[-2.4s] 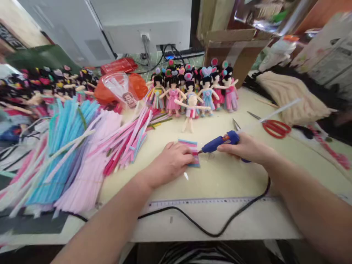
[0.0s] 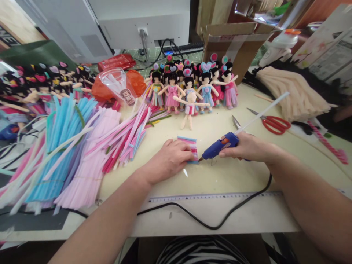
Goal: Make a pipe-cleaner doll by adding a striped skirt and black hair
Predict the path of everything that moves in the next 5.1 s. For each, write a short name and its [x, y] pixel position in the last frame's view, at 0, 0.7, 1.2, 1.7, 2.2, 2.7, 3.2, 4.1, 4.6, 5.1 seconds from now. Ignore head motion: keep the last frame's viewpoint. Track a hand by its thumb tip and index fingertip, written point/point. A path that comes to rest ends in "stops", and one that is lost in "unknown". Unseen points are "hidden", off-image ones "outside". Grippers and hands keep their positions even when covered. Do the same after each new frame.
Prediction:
blue hot glue gun: [223, 144] [222, 140] [222, 137] [227, 131] [237, 125] [214, 121] [214, 120] [214, 123] stops
translucent glue stick: [264, 112] [267, 111] [270, 111] [288, 115] [319, 149] [288, 129] [289, 131] [289, 130] [291, 133] [300, 148]
striped pipe-cleaner skirt: [188, 150] [188, 150] [192, 148] [196, 146] [201, 143] stops
right hand: [216, 156]/[216, 155] [215, 149]/[223, 151] [214, 145]/[217, 146] [220, 135]/[218, 142] [247, 132]/[211, 132] [258, 117]/[250, 134] [250, 121]/[248, 135] [249, 122]/[248, 136] [250, 123]/[252, 133] [257, 127]/[258, 137]

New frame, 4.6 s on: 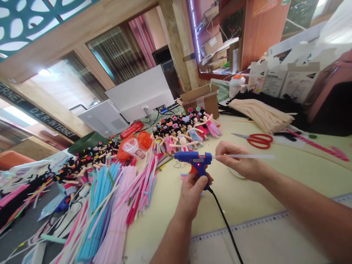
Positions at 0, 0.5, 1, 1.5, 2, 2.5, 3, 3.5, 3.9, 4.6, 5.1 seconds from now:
blue hot glue gun: [197, 160] [197, 160] [196, 160] [197, 160] [197, 161] [211, 162] [217, 168] [217, 172] [217, 173] [217, 171] [216, 170]
translucent glue stick: [244, 156] [248, 167] [243, 155] [248, 161] [243, 155] [258, 154] [235, 140] [229, 142] [228, 143] [230, 142] [231, 140]
striped pipe-cleaner skirt: [185, 178] [185, 178] [185, 178] [185, 178] [185, 178] [185, 178] [190, 186] stops
left hand: [207, 175]/[207, 168] [207, 176]/[208, 169] [207, 177]/[208, 169] [207, 177]/[209, 170] [207, 179]/[209, 170] [219, 203]/[220, 205] [200, 198]/[194, 189] [198, 196]/[193, 193] stops
right hand: [215, 156]/[223, 162] [216, 159]/[223, 165] [214, 157]/[221, 164] [216, 159]/[221, 164] [213, 157]/[219, 163] [208, 167]/[208, 172] [213, 172]/[219, 179] [215, 178]/[219, 181] [215, 179]/[222, 182] [215, 176]/[221, 179] [215, 175]/[222, 176]

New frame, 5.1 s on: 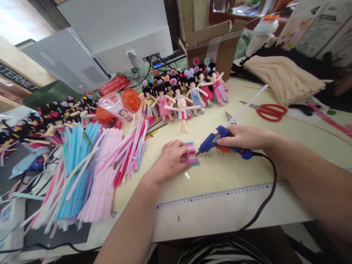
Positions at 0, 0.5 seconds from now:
blue hot glue gun: [218, 139] [221, 121]
translucent glue stick: [249, 105] [261, 118]
right hand: [215, 144]/[222, 147] [215, 125]/[222, 133]

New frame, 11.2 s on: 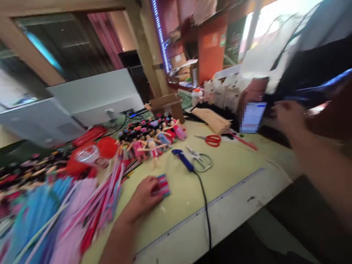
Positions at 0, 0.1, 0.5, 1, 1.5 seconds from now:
left hand: [163, 195]/[159, 193] [163, 198]/[159, 194] [164, 197]/[159, 188] [164, 191]/[157, 181] [155, 194]/[157, 194]
right hand: [270, 105]/[266, 105] [266, 104]/[259, 103] [178, 188]/[177, 190] [173, 176]/[170, 177] [172, 176]/[167, 174]

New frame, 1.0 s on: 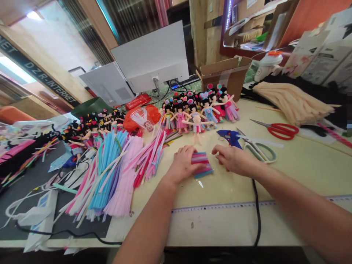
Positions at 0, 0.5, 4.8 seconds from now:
hairless pipe-cleaner doll: [197, 125] [197, 125] [196, 142]
left hand: [207, 166]/[199, 155] [196, 166]/[199, 167] unknown
right hand: [218, 155]/[213, 156] [215, 155]/[209, 151] [203, 153]/[208, 161]

